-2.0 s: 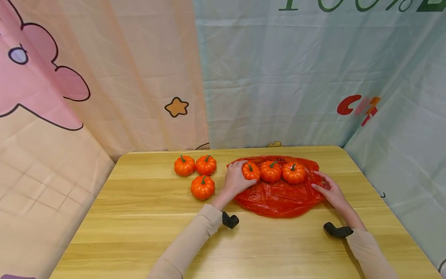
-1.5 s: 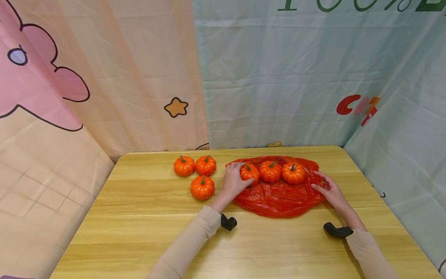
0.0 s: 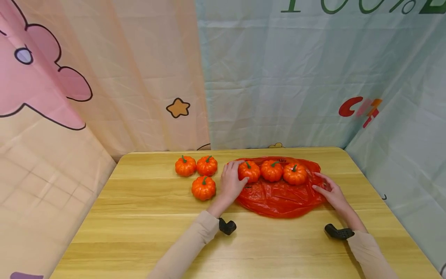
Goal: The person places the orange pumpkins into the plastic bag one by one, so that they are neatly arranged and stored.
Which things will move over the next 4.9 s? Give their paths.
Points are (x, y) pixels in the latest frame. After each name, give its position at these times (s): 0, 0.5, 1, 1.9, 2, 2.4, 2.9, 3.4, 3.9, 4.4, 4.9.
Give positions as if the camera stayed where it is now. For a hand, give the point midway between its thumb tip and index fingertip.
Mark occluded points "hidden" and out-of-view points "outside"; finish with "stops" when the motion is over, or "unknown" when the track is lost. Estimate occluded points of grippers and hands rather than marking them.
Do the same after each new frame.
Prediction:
small orange pumpkin: (204, 188) (204, 188) (204, 188) (203, 187) (203, 187) (203, 187) (203, 187) (206, 186) (213, 176) (229, 175) (245, 175)
left hand: (245, 169) (232, 167) (216, 170) (202, 183) (203, 184) (203, 186) (202, 186) (206, 184) (213, 174) (229, 173) (245, 173)

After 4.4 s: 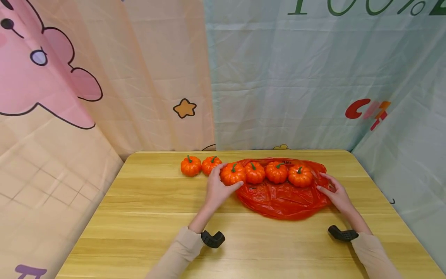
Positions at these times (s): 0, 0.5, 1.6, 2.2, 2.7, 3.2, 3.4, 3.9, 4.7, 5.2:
small orange pumpkin: (233, 174) (249, 175) (288, 181) (301, 187) (304, 193) stops
left hand: (233, 173) (249, 174) (289, 180) (302, 187) (304, 192) (304, 194) (304, 195) (304, 193) (297, 186) (274, 176)

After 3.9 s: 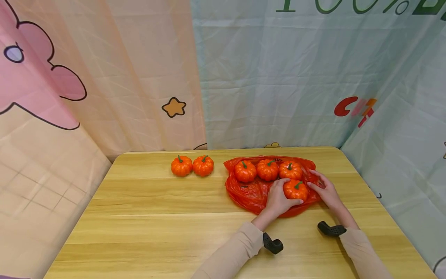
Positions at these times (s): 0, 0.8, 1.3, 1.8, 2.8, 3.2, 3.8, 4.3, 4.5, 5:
left hand: (295, 191) (289, 183) (265, 175) (240, 173) (188, 171) (179, 166) stops

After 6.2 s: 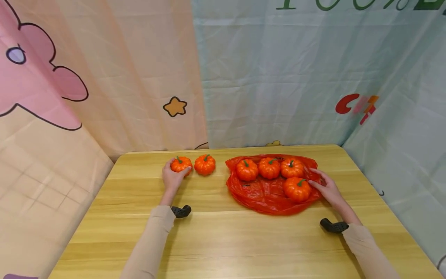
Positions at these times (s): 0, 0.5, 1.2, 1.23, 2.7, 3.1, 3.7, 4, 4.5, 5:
small orange pumpkin: (181, 166) (180, 165) (190, 157) (191, 157) (260, 167) (271, 177) (274, 185) (273, 187) stops
left hand: (179, 163) (178, 163) (189, 155) (190, 154) (263, 166) (274, 176) (276, 184) (274, 185) (268, 187) (268, 187)

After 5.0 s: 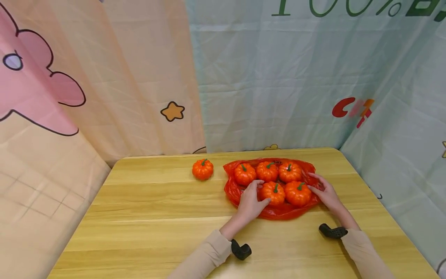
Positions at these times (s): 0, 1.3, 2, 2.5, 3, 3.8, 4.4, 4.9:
left hand: (266, 191) (205, 159) (202, 160) (203, 165) (202, 165) (202, 165) (203, 169) (209, 169)

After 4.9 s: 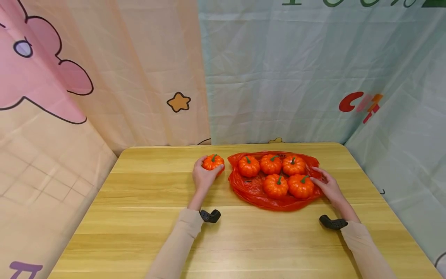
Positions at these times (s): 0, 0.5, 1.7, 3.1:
small orange pumpkin: (213, 164) (221, 161) (253, 178) (253, 186)
left hand: (213, 161) (223, 158) (254, 176) (256, 184)

